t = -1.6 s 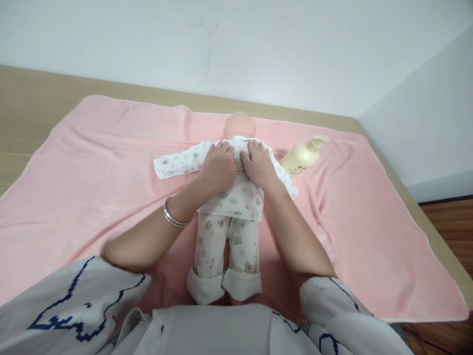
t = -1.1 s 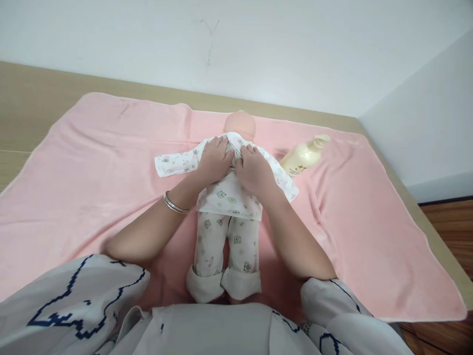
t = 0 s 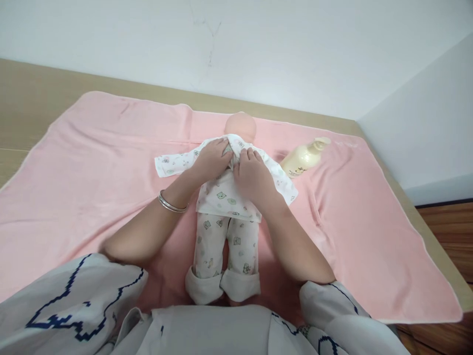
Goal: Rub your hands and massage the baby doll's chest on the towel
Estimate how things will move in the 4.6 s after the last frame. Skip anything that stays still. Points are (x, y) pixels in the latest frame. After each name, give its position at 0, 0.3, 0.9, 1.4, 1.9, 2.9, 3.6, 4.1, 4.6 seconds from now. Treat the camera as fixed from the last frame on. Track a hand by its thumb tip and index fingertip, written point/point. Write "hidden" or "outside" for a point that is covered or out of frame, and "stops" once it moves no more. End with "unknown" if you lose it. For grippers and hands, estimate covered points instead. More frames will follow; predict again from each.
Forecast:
left hand: (229, 149)/(233, 152) (235, 158)/(236, 150) (232, 157)/(234, 150) (228, 152)/(230, 141) (230, 151)/(232, 156) (227, 142)/(232, 139) (292, 120)/(300, 131) (303, 107)/(317, 129) (243, 120)/(268, 130)
right hand: (239, 161)/(243, 150) (247, 152)/(243, 148) (243, 154)/(245, 144) (237, 160)/(241, 146) (243, 150)/(245, 133) (236, 156)/(241, 132) (332, 123)/(338, 100) (317, 121)/(300, 126) (317, 112)/(294, 139)

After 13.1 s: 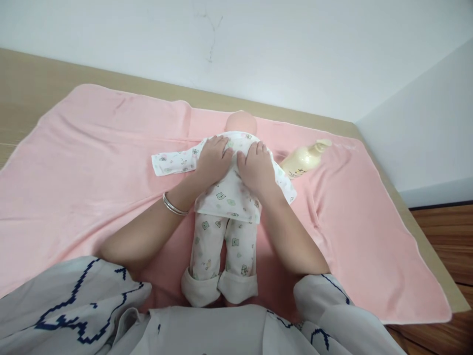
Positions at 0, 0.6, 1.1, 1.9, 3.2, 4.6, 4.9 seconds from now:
left hand: (228, 147)/(230, 140) (228, 146)/(229, 139) (231, 154)/(234, 148) (228, 149)/(231, 149) (231, 150)/(228, 141) (233, 158)/(233, 142) (225, 143)/(230, 141)
right hand: (240, 152)/(252, 141) (235, 159)/(242, 141) (240, 151)/(251, 139) (236, 159)/(244, 144) (241, 149)/(250, 137) (246, 148)/(251, 138) (234, 162)/(240, 143)

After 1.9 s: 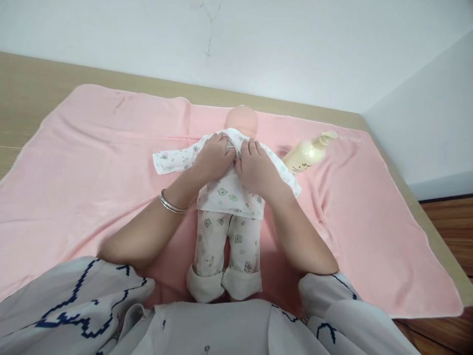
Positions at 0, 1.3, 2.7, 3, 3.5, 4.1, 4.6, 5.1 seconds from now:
left hand: (229, 146)/(232, 146) (232, 146)/(229, 138) (234, 154)/(233, 139) (226, 139)/(231, 137) (231, 149)/(231, 136) (236, 155)/(236, 140) (230, 145)/(231, 135) (230, 147)/(235, 140)
right hand: (237, 156)/(245, 140) (242, 145)/(251, 133) (247, 144)/(252, 133) (235, 158)/(241, 139) (241, 152)/(248, 136) (248, 143)/(253, 132) (243, 149)/(250, 135) (243, 147)/(250, 136)

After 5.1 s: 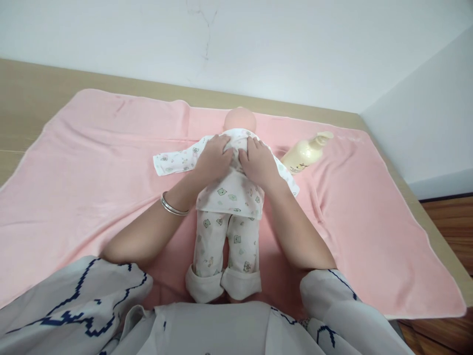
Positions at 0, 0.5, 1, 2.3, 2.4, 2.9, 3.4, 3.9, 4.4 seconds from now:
right hand: (241, 148)/(248, 137) (244, 146)/(245, 143) (238, 154)/(237, 147) (241, 146)/(242, 145) (241, 145)/(242, 145) (241, 147)/(250, 134) (235, 155)/(241, 141) (240, 148)/(244, 136) (241, 147)/(246, 140)

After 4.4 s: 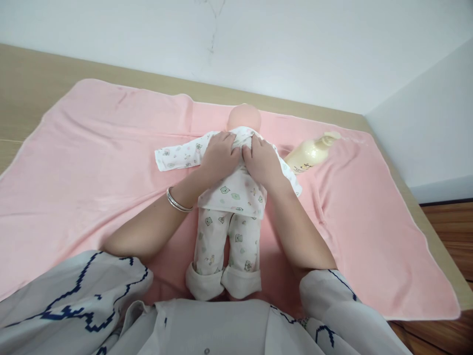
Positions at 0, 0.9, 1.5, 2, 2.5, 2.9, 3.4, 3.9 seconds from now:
left hand: (234, 145)/(239, 143) (235, 145)/(238, 148) (233, 143)/(233, 135) (234, 144)/(236, 139) (226, 130)/(228, 117) (218, 120)/(191, 89) (250, 109)/(252, 111) (332, 86)/(335, 108)
right hand: (245, 144)/(250, 138) (245, 144)/(249, 136) (244, 147)/(248, 134) (244, 147)/(257, 126) (238, 148)/(242, 121) (237, 148)/(239, 119) (287, 125)/(296, 91) (324, 112)/(311, 114)

